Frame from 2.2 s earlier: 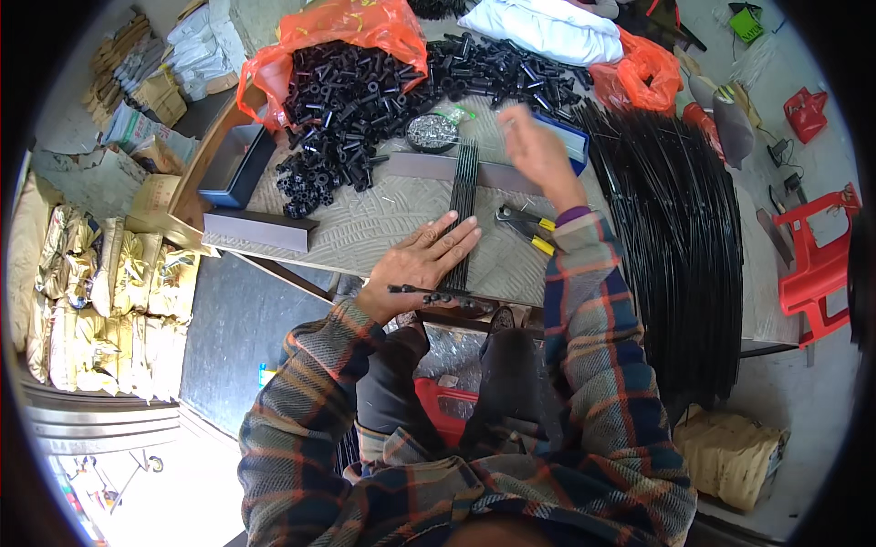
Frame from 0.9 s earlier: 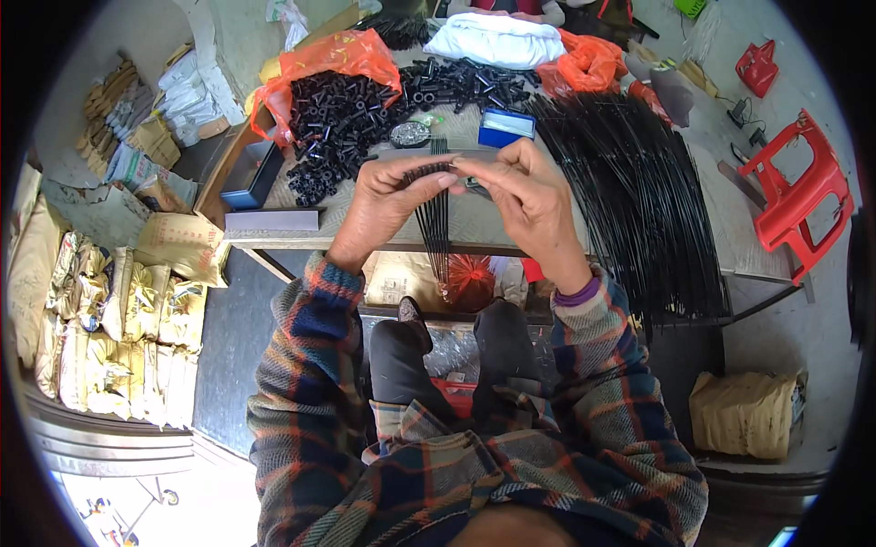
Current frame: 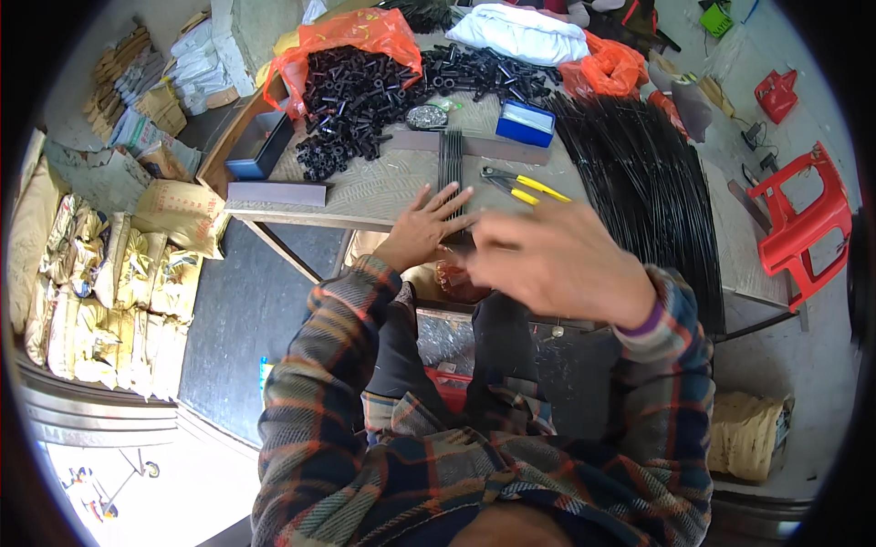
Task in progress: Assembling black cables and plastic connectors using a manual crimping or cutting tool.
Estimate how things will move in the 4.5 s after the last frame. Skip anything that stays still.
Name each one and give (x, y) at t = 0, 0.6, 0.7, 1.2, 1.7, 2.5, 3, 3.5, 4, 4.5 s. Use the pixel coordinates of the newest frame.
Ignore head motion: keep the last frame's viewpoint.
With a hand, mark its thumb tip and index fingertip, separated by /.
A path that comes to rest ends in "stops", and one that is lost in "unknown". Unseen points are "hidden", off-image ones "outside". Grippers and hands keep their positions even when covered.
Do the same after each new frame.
bundle of thin black rods: (450, 198) (440, 268) (440, 274) (460, 323) (446, 336) (445, 350) (436, 351) (432, 339) (440, 362) (464, 373)
black flanged plastic connector: hidden hidden hidden hidden hidden hidden hidden hidden (407, 134) (463, 256)
left hand: (459, 255)/(478, 208) (432, 279)/(422, 247) (442, 310)/(442, 286) (477, 373)/(475, 367) (427, 324)/(468, 329) (444, 297)/(456, 289) (436, 295)/(447, 291) (435, 284)/(448, 283) (434, 292)/(448, 295) (445, 294)/(460, 300)
right hand: (505, 269)/(502, 260) (530, 390)/(525, 366) (479, 392)/(472, 379) (455, 368)/(453, 357) (469, 310)/(451, 278) (464, 278)/(464, 270) (478, 98)/(474, 94) (451, 92)/(446, 88) (408, 139)/(408, 129) (462, 253)/(453, 246)

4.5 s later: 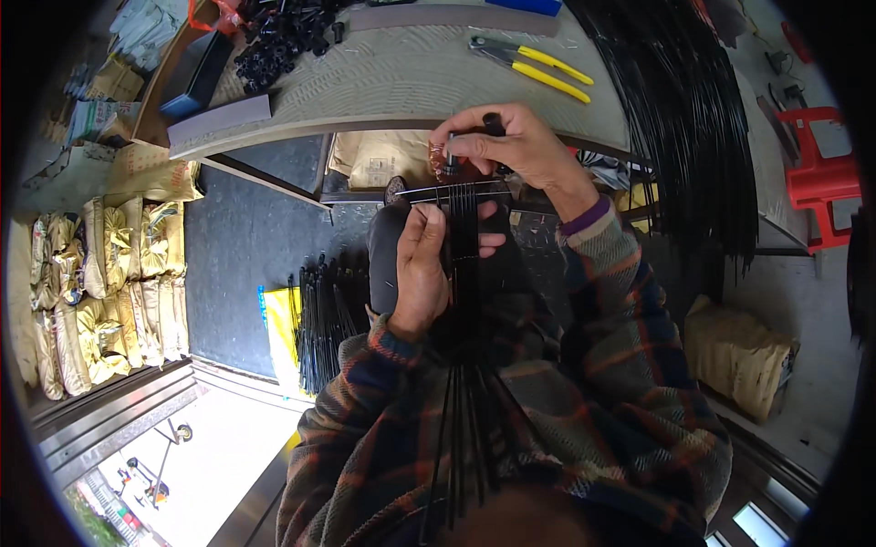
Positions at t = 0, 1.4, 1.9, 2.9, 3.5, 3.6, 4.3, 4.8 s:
bundle of thin black rods: (465, 308) (465, 324) (458, 326) (458, 320) (455, 321) (455, 322) (453, 328) (444, 331)
black flanged plastic connector: (450, 155) (423, 204) (424, 211) (398, 216) (390, 224) (391, 226) (436, 213) (420, 213)
black plastic sleeve connector: (494, 133) (506, 241) (534, 221) (481, 251) (467, 256) (462, 251) (425, 166) (408, 168)
left hand: (431, 207)/(452, 211) (442, 237)/(426, 209) (439, 243)/(417, 214) (404, 247)/(396, 229) (388, 248)/(394, 225) (390, 253)/(395, 230) (435, 246)/(430, 230) (428, 239)/(421, 212)
right hand: (448, 150)/(437, 142) (505, 187)/(474, 179) (500, 194)/(484, 193) (426, 257)/(431, 248) (419, 261)/(418, 249) (418, 261)/(417, 253) (408, 197)/(386, 157) (404, 193)/(387, 146)

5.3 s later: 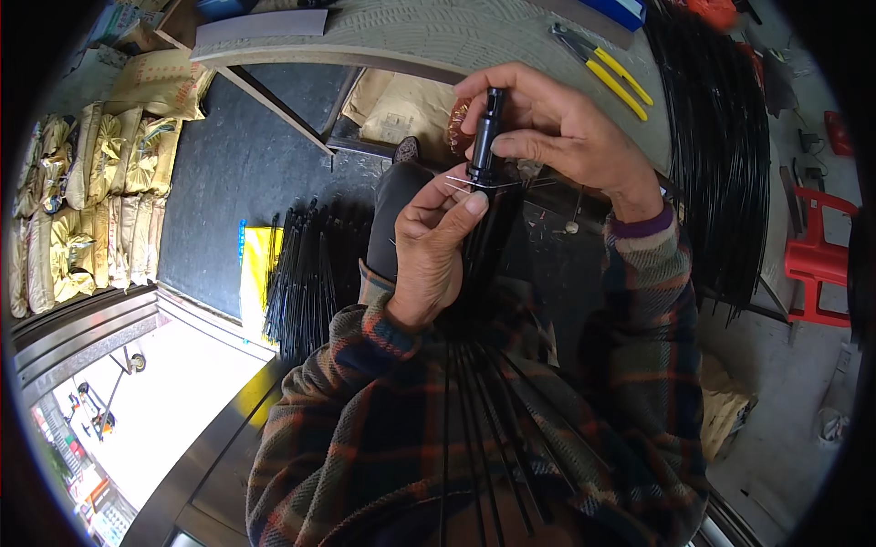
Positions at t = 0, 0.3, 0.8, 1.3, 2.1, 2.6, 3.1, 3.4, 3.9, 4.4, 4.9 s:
bundle of thin black rods: (476, 301) (476, 300) (466, 299) (467, 301) (468, 303) (450, 272) (373, 248) (371, 261) stops
black flanged plastic connector: (479, 175) (474, 177) (457, 183) (416, 186) (408, 195) (451, 183) (350, 190) (342, 206) (343, 212) (339, 212) (346, 221)
black plastic sleeve connector: (487, 129) (480, 129) (458, 136) (402, 140) (393, 146) (448, 121) (308, 154) (299, 176) (303, 187) (299, 184) (305, 192)
left hand: (481, 198)/(475, 165) (478, 197)/(474, 164) (453, 199)/(458, 169) (401, 198)/(429, 171) (392, 206)/(419, 163) (347, 278)/(423, 170) (340, 203)/(317, 173) (331, 220)/(315, 192) (340, 227)/(330, 192) (332, 226)/(326, 202) (323, 231)/(343, 200)
right hand: (495, 152)/(465, 95) (486, 149)/(456, 94) (471, 196)/(526, 89) (444, 207)/(435, 209) (431, 215)/(424, 208) (455, 208)/(449, 187) (370, 216)/(372, 191) (360, 227)/(365, 205) (362, 231)/(366, 209) (364, 234)/(369, 217) (369, 241)/(379, 225)

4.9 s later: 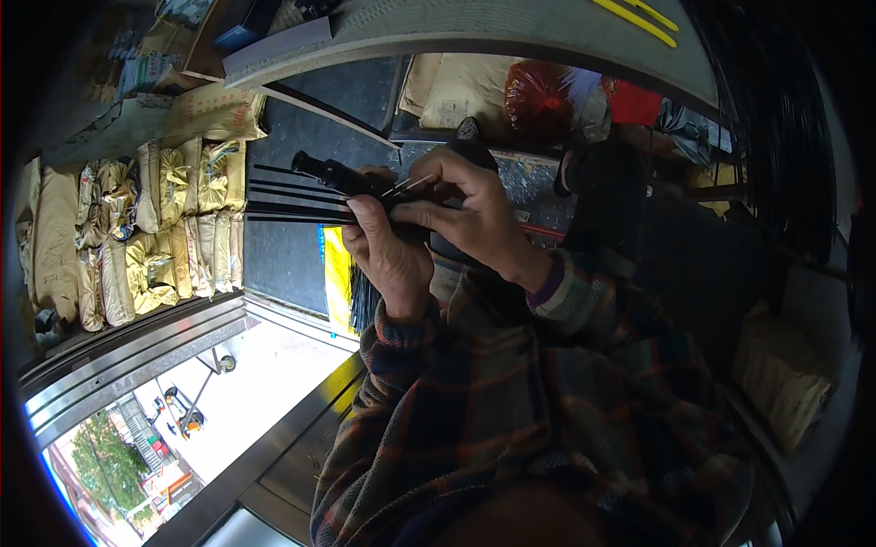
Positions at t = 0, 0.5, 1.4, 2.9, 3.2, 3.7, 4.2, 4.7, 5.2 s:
bundle of thin black rods: (411, 226) (418, 230) (422, 242) (478, 231) (481, 230) (473, 284) (485, 272) (491, 271) (484, 250)
yellow-handled pliers: (632, 15) (632, 15) (632, 15) (597, 175) (587, 203) (592, 268) (597, 260) (594, 247) (586, 223)
black flanged plastic connector: (375, 194) (384, 204) (398, 224) hidden hidden hidden hidden hidden hidden
black plastic sleeve connector: (331, 174) (336, 187) (349, 222) (485, 201) (493, 200) (482, 278) (497, 266) (502, 261) (490, 237)
left hand: (352, 205)/(372, 176) (343, 223)/(378, 180) (391, 246)/(406, 204) (492, 221)/(486, 199) (503, 223)/(494, 196) (535, 320)/(536, 247) (535, 311)/(540, 235) (547, 293)/(545, 225) (542, 271)/(526, 208)
right hand: (399, 210)/(408, 194) (403, 218)/(409, 199) (417, 232)/(408, 179) (593, 137)/(575, 126) (615, 181)/(621, 173) (614, 308)/(597, 248) (620, 304)/(605, 244) (625, 264)/(610, 219) (617, 246)/(603, 206)

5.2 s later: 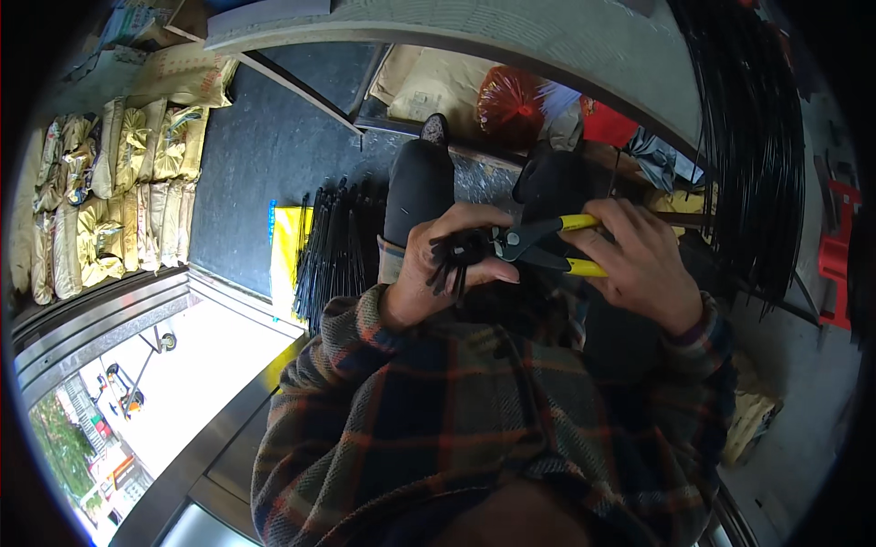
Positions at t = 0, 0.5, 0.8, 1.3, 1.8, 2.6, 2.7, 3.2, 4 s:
bundle of thin black rods: (458, 260) (419, 243) (422, 242) (415, 240) (403, 243) (415, 237) (417, 238) (409, 257) (406, 239)
yellow-handled pliers: (561, 245) (529, 200) (532, 201) (544, 193) (510, 192) (526, 182) (530, 188) (540, 270) (523, 222)
black flanged plastic connector: hidden (419, 233) (411, 230) (397, 226) (414, 230) (398, 225) (405, 224) (421, 250) (420, 227)
black plastic sleeve connector: (467, 248) (383, 229) (370, 224) (352, 216) (371, 226) (355, 217) (361, 216) (379, 251) (385, 219)
left hand: (514, 286)/(507, 223) (452, 240)/(424, 152) (438, 230)/(404, 142) (438, 225)/(407, 138) (449, 225)/(394, 143) (438, 228)/(398, 127) (442, 227)/(403, 126) (445, 297)/(458, 205) (459, 256)/(453, 201)
right hand: (585, 268)/(579, 230) (532, 205)/(526, 184) (513, 196)/(499, 167) (536, 214)/(538, 189) (435, 243)/(454, 206) (500, 188)/(494, 161) (497, 189)/(487, 163) (543, 309)/(517, 275) (556, 233)/(541, 206)

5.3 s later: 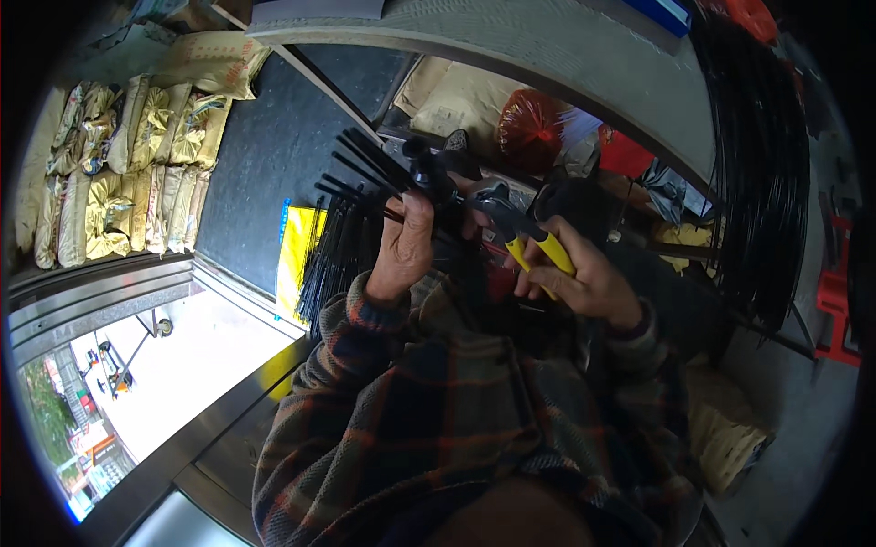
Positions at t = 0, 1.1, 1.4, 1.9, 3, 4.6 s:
bundle of thin black rods: (424, 202) (444, 218) (445, 189) (455, 175) (430, 266) (394, 236)
yellow-handled pliers: (527, 239) outside outside outside (508, 242) (549, 220)
black plastic sleeve connector: (424, 164) (446, 197) (446, 172) hidden (436, 239) (375, 200)
left hand: (406, 196)/(470, 197) (435, 200)/(477, 194) (438, 175)/(474, 177) (453, 172)/(461, 163) (423, 275)/(469, 233) (375, 234)/(441, 209)
right hand: (533, 263)/(535, 255) outside outside outside (476, 262)/(485, 238) (564, 221)/(559, 208)

